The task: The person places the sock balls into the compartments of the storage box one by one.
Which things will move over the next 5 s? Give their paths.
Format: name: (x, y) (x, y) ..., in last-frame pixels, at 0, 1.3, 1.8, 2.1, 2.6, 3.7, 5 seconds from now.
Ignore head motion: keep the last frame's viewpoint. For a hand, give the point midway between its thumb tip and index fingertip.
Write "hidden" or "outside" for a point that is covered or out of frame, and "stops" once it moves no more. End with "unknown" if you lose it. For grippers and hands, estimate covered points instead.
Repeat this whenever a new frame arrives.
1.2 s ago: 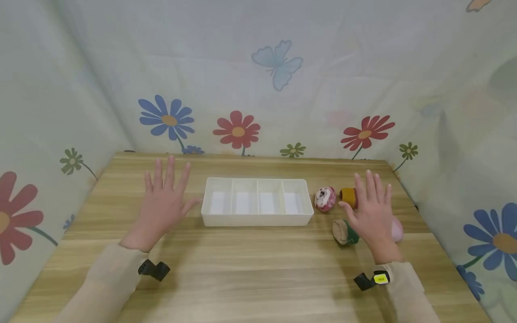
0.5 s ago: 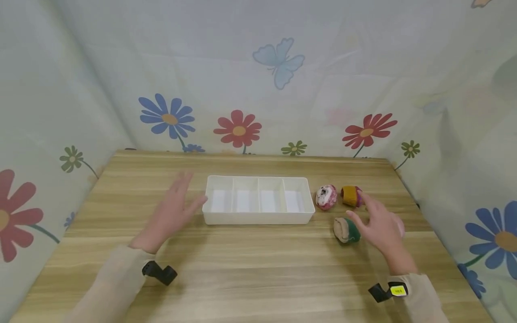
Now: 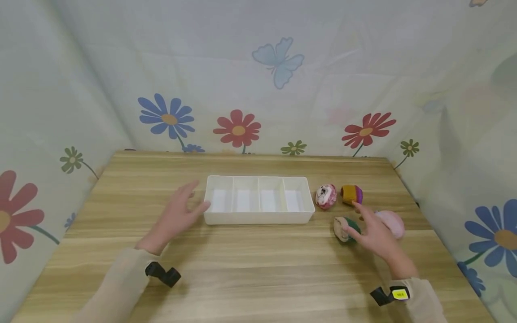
green and beige sock ball: (347, 230) (346, 232) (346, 228) (342, 221) (332, 207) (311, 192) (297, 191)
right hand: (341, 213) (333, 231) (332, 226) (329, 219) (320, 205) (299, 192) (286, 190)

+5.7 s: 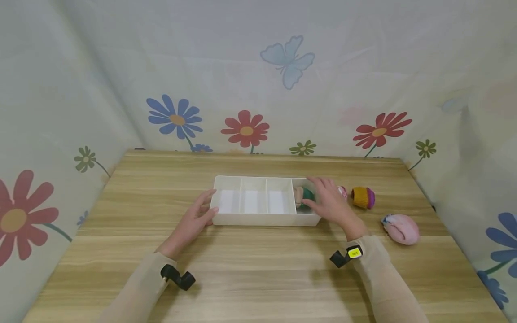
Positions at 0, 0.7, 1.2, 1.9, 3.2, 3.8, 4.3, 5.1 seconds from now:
pink and white patterned sock ball: (342, 193) (342, 193) (342, 193) (333, 197) (332, 201) (333, 193) (329, 187) (313, 187)
right hand: (298, 189) (313, 186) (321, 187) (324, 192) (324, 197) (324, 190) (320, 185) (304, 184)

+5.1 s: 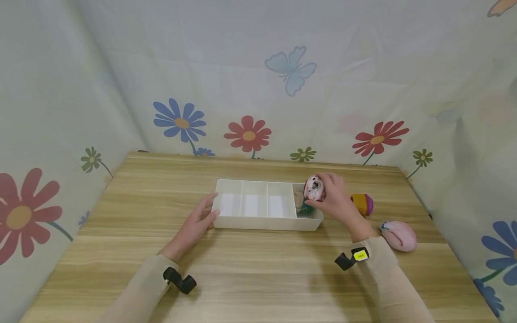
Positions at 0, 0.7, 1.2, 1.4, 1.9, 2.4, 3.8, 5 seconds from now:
pink and white patterned sock ball: (314, 189) (302, 189) (292, 191) (288, 192) (283, 196) (279, 199) (280, 204) (280, 204)
right hand: (305, 188) (293, 187) (283, 190) (279, 192) (274, 195) (269, 197) (288, 192) (319, 195)

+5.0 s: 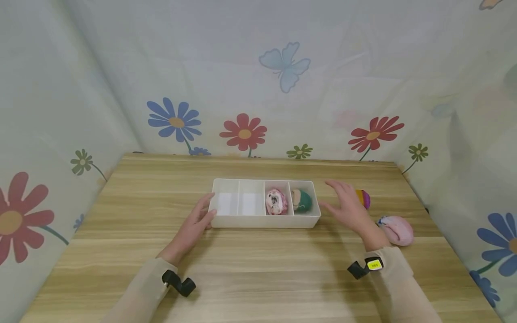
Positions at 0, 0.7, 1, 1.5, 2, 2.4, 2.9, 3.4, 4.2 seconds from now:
right hand: (316, 192) (342, 197) (351, 199) (367, 200) (381, 208) (384, 217) (383, 225) (382, 228) (376, 225)

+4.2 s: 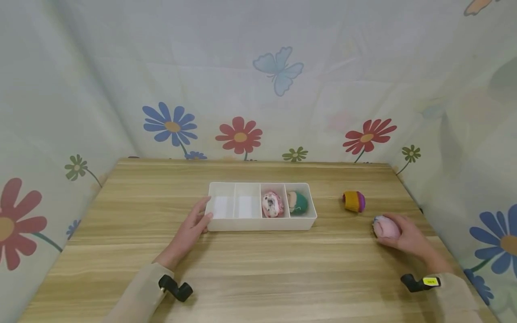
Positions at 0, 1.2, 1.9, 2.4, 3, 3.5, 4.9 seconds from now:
light pink sock ball: (387, 228) (378, 217) (367, 209) (357, 204) (343, 199) (329, 197) (295, 192)
right hand: (372, 225) (364, 214) (352, 206) (344, 202) (329, 197) (316, 195) (283, 191)

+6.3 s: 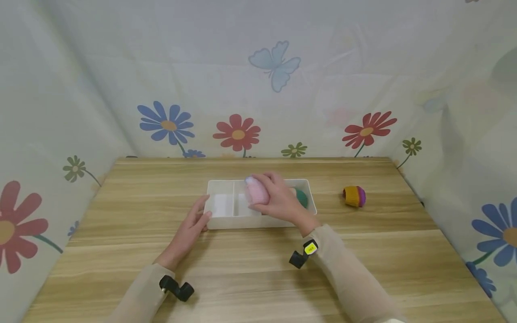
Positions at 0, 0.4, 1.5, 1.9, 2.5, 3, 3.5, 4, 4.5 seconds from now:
light pink sock ball: (257, 191) (249, 193) (246, 200) stops
right hand: (247, 191) (240, 191) (238, 190) (247, 183) (263, 180) (280, 176) (294, 175) (311, 176) (326, 178)

